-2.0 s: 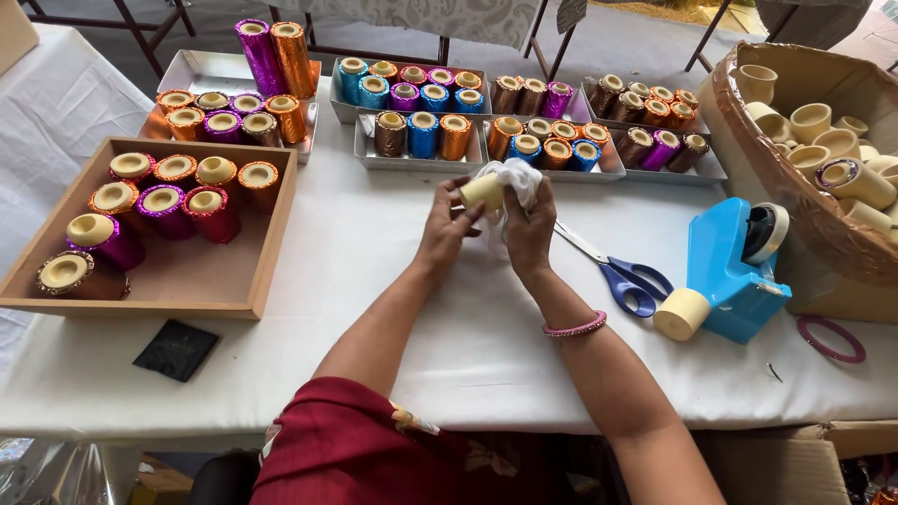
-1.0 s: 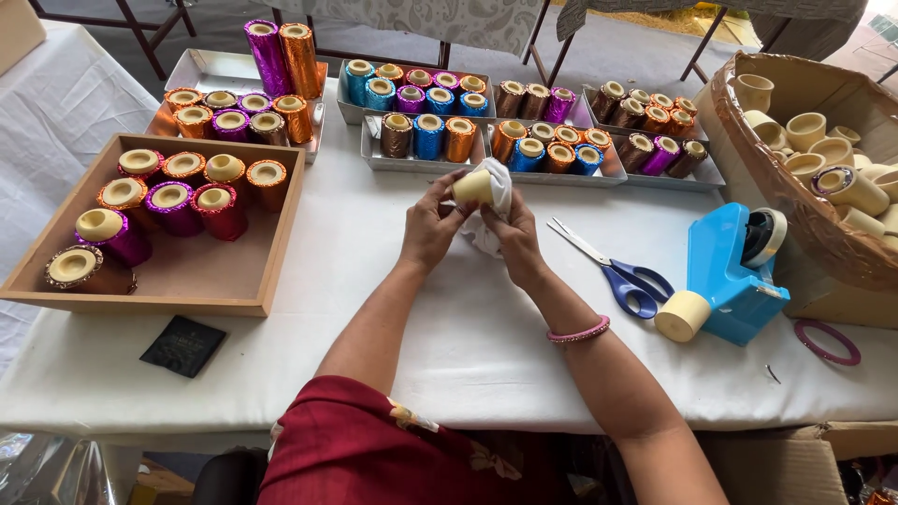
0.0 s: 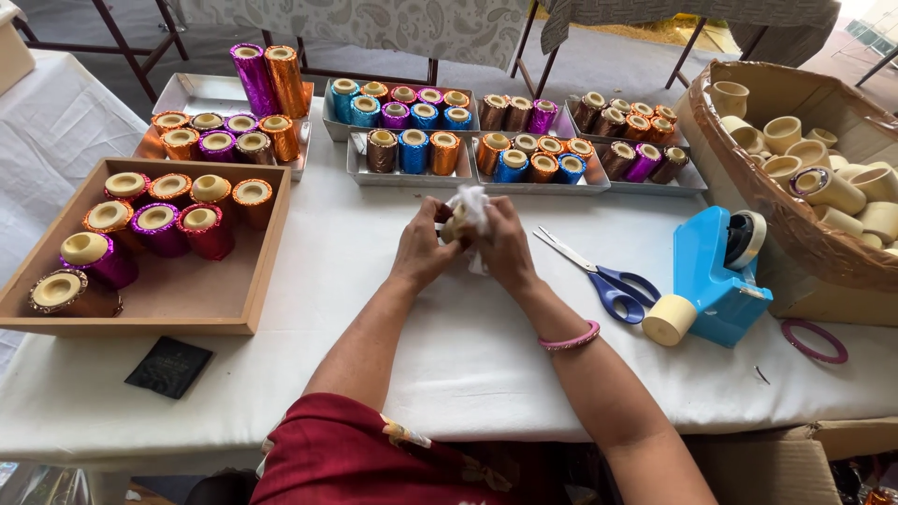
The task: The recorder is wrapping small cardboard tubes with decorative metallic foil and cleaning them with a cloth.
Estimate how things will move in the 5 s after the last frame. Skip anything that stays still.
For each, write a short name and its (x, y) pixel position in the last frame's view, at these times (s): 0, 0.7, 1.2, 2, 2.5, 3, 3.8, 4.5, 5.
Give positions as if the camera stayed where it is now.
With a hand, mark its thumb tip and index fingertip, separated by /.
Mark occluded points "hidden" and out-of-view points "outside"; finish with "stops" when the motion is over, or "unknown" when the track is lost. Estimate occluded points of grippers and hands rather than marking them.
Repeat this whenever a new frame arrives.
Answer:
cream cardboard tube: (457, 222) (464, 218) (467, 228) (455, 226) (461, 228) (452, 228) (438, 216) (445, 228) (451, 232)
white cloth: (473, 219) (479, 220) (498, 205) (467, 216) (475, 218) (464, 222) (471, 232) (460, 211) (463, 205)
left hand: (472, 237)/(449, 207) (477, 234)/(460, 194) (487, 247)/(460, 182) (460, 242)/(450, 180) (465, 246)/(453, 180) (468, 243)/(441, 177) (443, 200)/(434, 199) (424, 197)/(439, 222) (437, 202)/(447, 214)
right hand: (473, 216)/(474, 208) (488, 203)/(468, 200) (502, 208)/(514, 189) (463, 235)/(462, 221) (467, 231)/(465, 213) (473, 238)/(467, 235) (460, 233)/(460, 220) (465, 238)/(443, 217) (468, 230)/(456, 217)

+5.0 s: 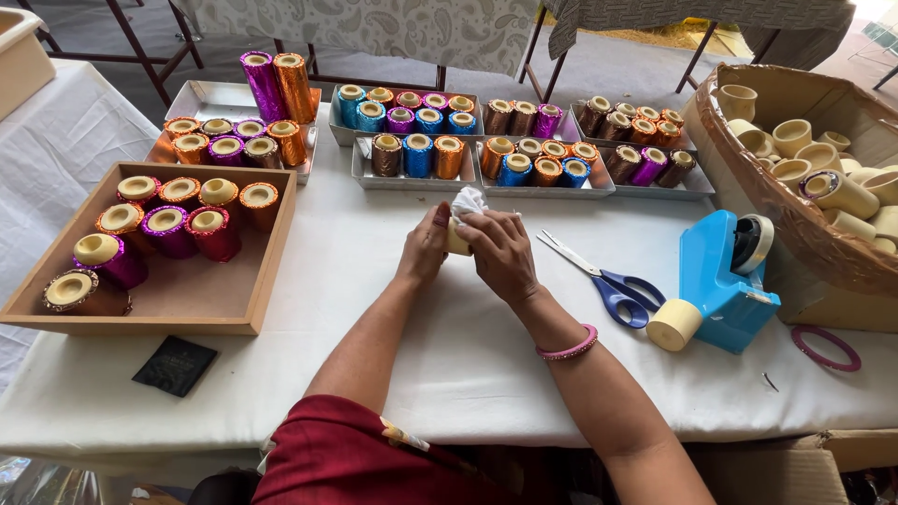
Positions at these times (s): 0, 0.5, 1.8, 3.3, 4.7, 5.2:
cream cardboard tube: (457, 236) (479, 222) (487, 228) (464, 223) (454, 220) (458, 219)
white cloth: (470, 209) (488, 258) (502, 249) (479, 243) (482, 231) (478, 251)
left hand: (444, 206)/(454, 218) (478, 229)/(469, 209) (486, 238)/(477, 231) (472, 239)/(460, 202) (457, 207)/(449, 207) (465, 232)/(447, 204)
right hand: (474, 234)/(463, 221) (487, 222)/(489, 210) (509, 204)/(490, 206) (474, 235)/(474, 210) (482, 235)/(484, 202) (471, 233)/(477, 206)

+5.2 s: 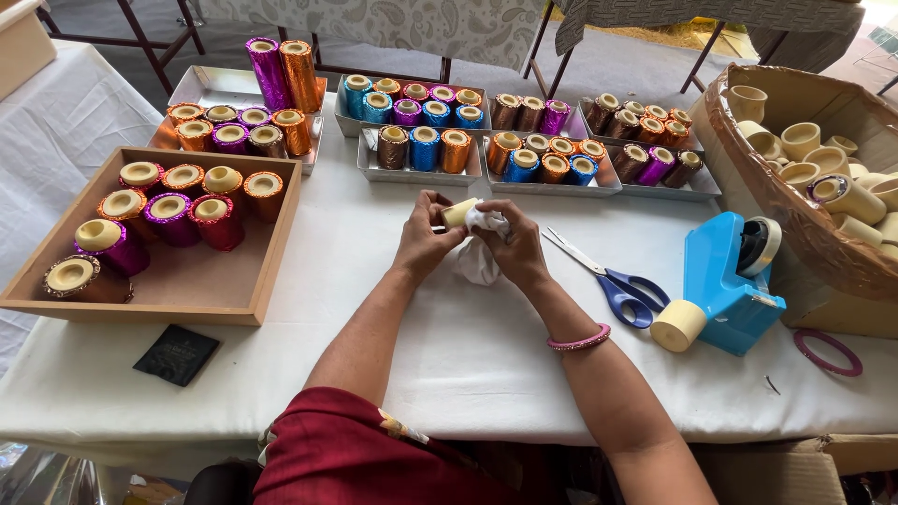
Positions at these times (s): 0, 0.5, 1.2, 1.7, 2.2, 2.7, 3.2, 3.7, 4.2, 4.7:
cream cardboard tube: (460, 215) (457, 220) (458, 224) (447, 205) (476, 217) (472, 216) (472, 220) (449, 210) (479, 211) (458, 222)
white cloth: (480, 247) (486, 230) (475, 245) (478, 242) (488, 238) (486, 235) (486, 227) (473, 227) (491, 260) (483, 254)
left hand: (467, 227)/(449, 199) (459, 240)/(457, 203) (450, 229)/(458, 200) (466, 223)/(443, 181) (479, 214)/(481, 201) (480, 238)/(466, 194) (482, 238)/(465, 200) (454, 196)/(455, 204) (485, 223)/(469, 192) (446, 189)/(450, 206)
right hand: (473, 229)/(479, 201) (498, 216)/(489, 199) (467, 246)/(461, 224) (477, 226)/(480, 207) (489, 213)/(487, 201) (488, 210)/(477, 192) (493, 210)/(489, 188) (473, 232)/(467, 207) (497, 215)/(496, 204) (480, 237)/(468, 225)

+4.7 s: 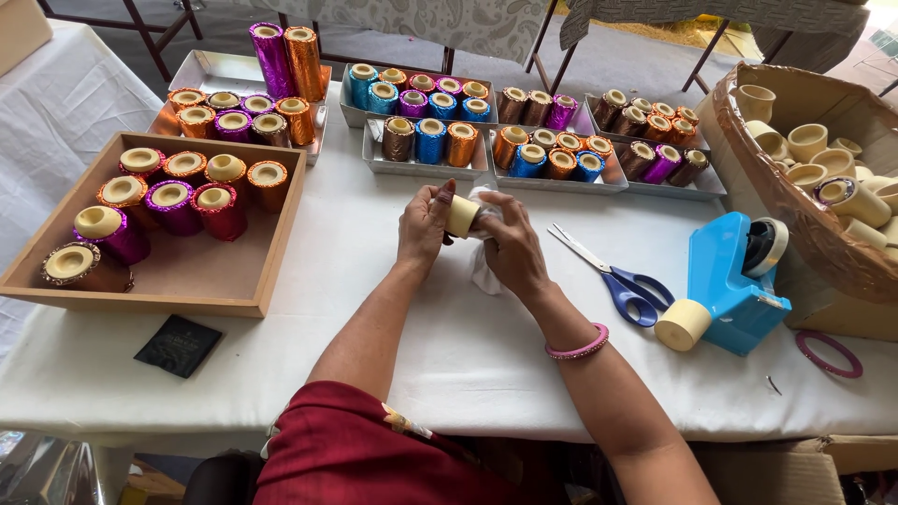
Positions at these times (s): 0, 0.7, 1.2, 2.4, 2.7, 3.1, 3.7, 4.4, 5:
cream cardboard tube: (460, 216) (474, 210) (449, 220) (462, 212) (433, 193) (474, 217) (461, 215) (481, 211) (469, 218)
white cloth: (485, 250) (488, 255) (484, 215) (478, 237) (475, 236) (488, 226) (482, 226) (493, 228) (473, 236)
left hand: (449, 183)/(452, 200) (478, 208)/(467, 206) (432, 191)/(453, 203) (469, 224)/(460, 191) (458, 208)/(424, 174) (472, 232)/(469, 197) (467, 234)/(455, 199) (485, 217)/(478, 203) (485, 243)/(472, 200)
right hand: (482, 232)/(471, 219) (489, 210)/(480, 215) (460, 244)/(442, 235) (472, 235)/(473, 198) (463, 253)/(470, 221) (482, 232)/(484, 206) (477, 231)/(490, 211) (490, 210)/(490, 192) (468, 236)/(486, 220)

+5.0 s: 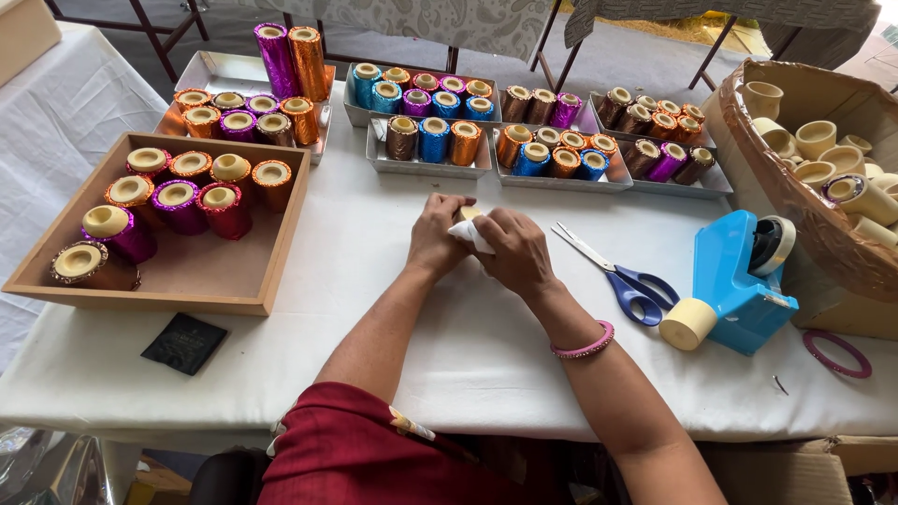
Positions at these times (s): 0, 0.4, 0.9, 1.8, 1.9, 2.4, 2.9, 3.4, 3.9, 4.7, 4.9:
white cloth: (473, 237) (485, 219) (488, 239) (482, 224) (485, 245) (490, 254) (494, 203) (484, 253) stops
left hand: (485, 244)/(472, 201) (489, 248)/(476, 205) (486, 238)/(462, 203) (456, 190)/(462, 216) (463, 194)/(465, 208) (478, 224)/(468, 191) (453, 193)/(465, 205) (475, 208)/(461, 198) (459, 196)/(454, 199) (475, 211)/(463, 201) (474, 211)/(459, 203)
right hand: (468, 236)/(486, 220) (483, 218)/(494, 194) (496, 211)/(494, 213) (469, 231)/(468, 203) (480, 221)/(481, 199) (494, 214)/(487, 206) (492, 212)/(490, 190) (487, 214)/(487, 199) (474, 241)/(472, 224) (481, 225)/(482, 208) (487, 222)/(487, 202)

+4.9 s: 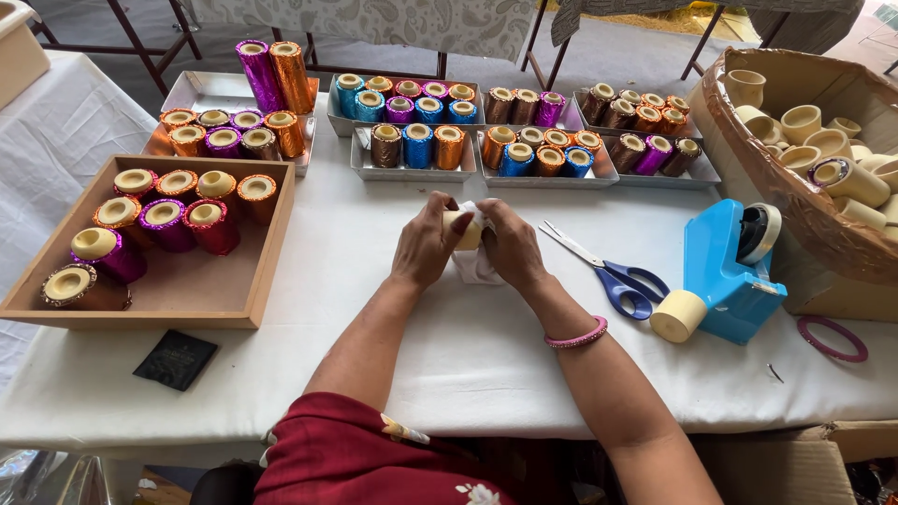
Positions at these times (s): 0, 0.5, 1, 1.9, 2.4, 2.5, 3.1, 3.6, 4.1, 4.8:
cream cardboard tube: (463, 230) (456, 202) (446, 227) (450, 233) (456, 232) (453, 234) (473, 218) (452, 216) (418, 201) (468, 212)
white cloth: (477, 252) (473, 233) (467, 220) (470, 254) (469, 253) (471, 225) (475, 265) (474, 225) (464, 240) (492, 230)
left hand: (466, 216)/(451, 209) (462, 213)/(450, 193) (422, 191)/(438, 211) (435, 199)/(442, 212) (443, 202)/(449, 211) (441, 199)/(449, 212) (477, 228)/(461, 203) (453, 233)/(448, 193) (445, 200)/(411, 186) (478, 227)/(466, 199)
right hand: (480, 227)/(479, 206) (478, 220)/(469, 205) (466, 233)/(465, 212) (466, 231)/(463, 210) (471, 234)/(466, 211) (470, 235)/(463, 211) (480, 220)/(472, 209) (458, 239)/(460, 211) (448, 260)/(462, 225) (500, 199)/(487, 199)

